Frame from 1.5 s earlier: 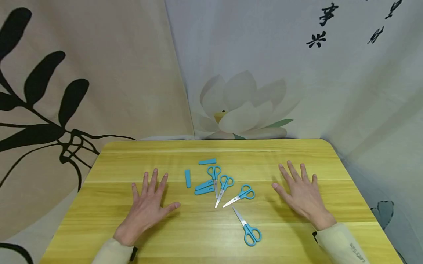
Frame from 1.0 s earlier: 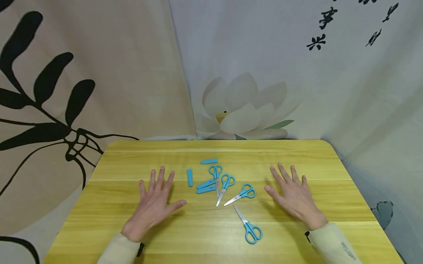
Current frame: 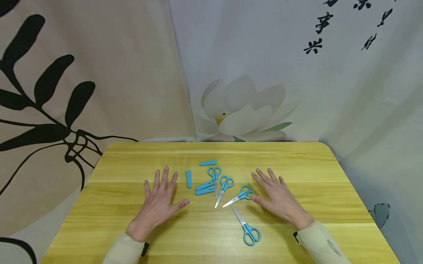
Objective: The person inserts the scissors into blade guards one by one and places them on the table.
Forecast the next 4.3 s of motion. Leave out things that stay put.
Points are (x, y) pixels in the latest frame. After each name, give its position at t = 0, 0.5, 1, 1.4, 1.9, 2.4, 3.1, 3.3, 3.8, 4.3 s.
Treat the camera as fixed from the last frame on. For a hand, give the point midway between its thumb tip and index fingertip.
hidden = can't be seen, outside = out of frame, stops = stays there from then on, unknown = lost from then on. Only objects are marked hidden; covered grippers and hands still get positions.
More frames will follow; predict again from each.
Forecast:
right hand: (248, 184) (237, 192) (235, 197) (235, 198) (236, 198) (240, 197) stops

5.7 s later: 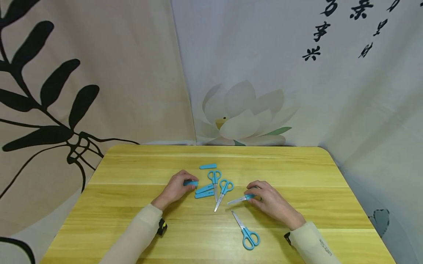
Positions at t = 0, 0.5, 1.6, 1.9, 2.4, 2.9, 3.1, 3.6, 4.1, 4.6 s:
blue-handled scissors: (245, 198) (246, 195) (239, 193) (238, 193) (237, 193) (236, 194) (234, 194) (233, 194) (231, 194) (229, 195)
blue blade guard: (190, 183) (191, 183) (203, 191) (205, 192) (207, 193) (209, 193) (210, 194) (212, 194) stops
left hand: (193, 184) (194, 183) (205, 192) (207, 194) (209, 194) (212, 194) (213, 194) (214, 195) stops
right hand: (243, 198) (243, 196) (237, 194) (235, 194) (235, 194) (233, 195) (232, 196) (231, 196) stops

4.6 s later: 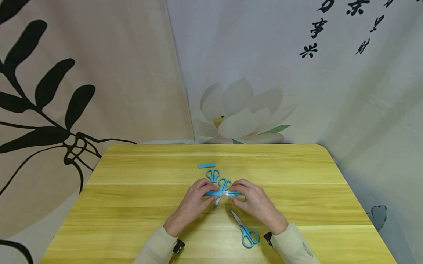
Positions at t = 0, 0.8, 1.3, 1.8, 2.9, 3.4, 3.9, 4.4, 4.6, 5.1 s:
blue-handled scissors: (227, 194) (226, 194) (225, 193) (225, 193) (223, 193) (200, 187) (185, 178) (180, 174) stops
blue blade guard: (213, 194) (214, 194) (215, 193) (215, 193) (214, 193) (191, 186) (175, 179) (171, 174) stops
left hand: (215, 195) (216, 195) (217, 194) (217, 194) (215, 193) (194, 187) (179, 179) (174, 174) stops
right hand: (226, 195) (224, 195) (224, 194) (223, 193) (221, 192) (236, 184) (241, 185) stops

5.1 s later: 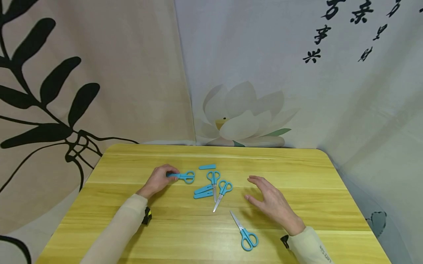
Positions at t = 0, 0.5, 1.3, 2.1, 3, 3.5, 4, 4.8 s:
blue-handled scissors: (244, 233) (244, 233) (244, 233) (244, 225) (244, 224) (244, 224) (250, 214) (252, 211)
left hand: (175, 176) (175, 179) (180, 177) (184, 185) (184, 189) (189, 191) (199, 194) (204, 197)
right hand: (243, 187) (243, 187) (239, 202) (241, 215) (238, 224) (240, 225) (245, 217) (248, 213)

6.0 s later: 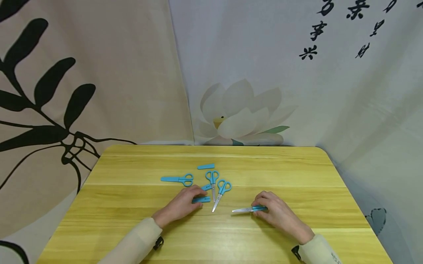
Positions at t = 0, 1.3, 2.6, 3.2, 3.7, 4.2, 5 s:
blue-handled scissors: (252, 210) (249, 209) (239, 204) (236, 202) (234, 201) (233, 202) (230, 201)
right hand: (248, 212) (246, 211) (237, 204) (233, 203) (231, 202) (230, 203) (227, 202)

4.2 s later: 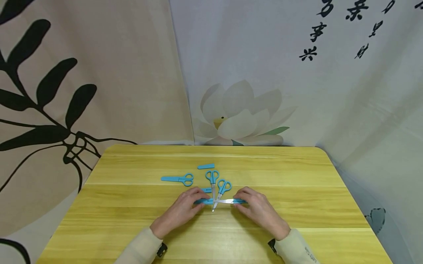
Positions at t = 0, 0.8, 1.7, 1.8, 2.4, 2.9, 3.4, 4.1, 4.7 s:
blue blade guard: (204, 202) (206, 201) (211, 201) (210, 201) (212, 201) stops
left hand: (204, 202) (206, 201) (211, 201) stops

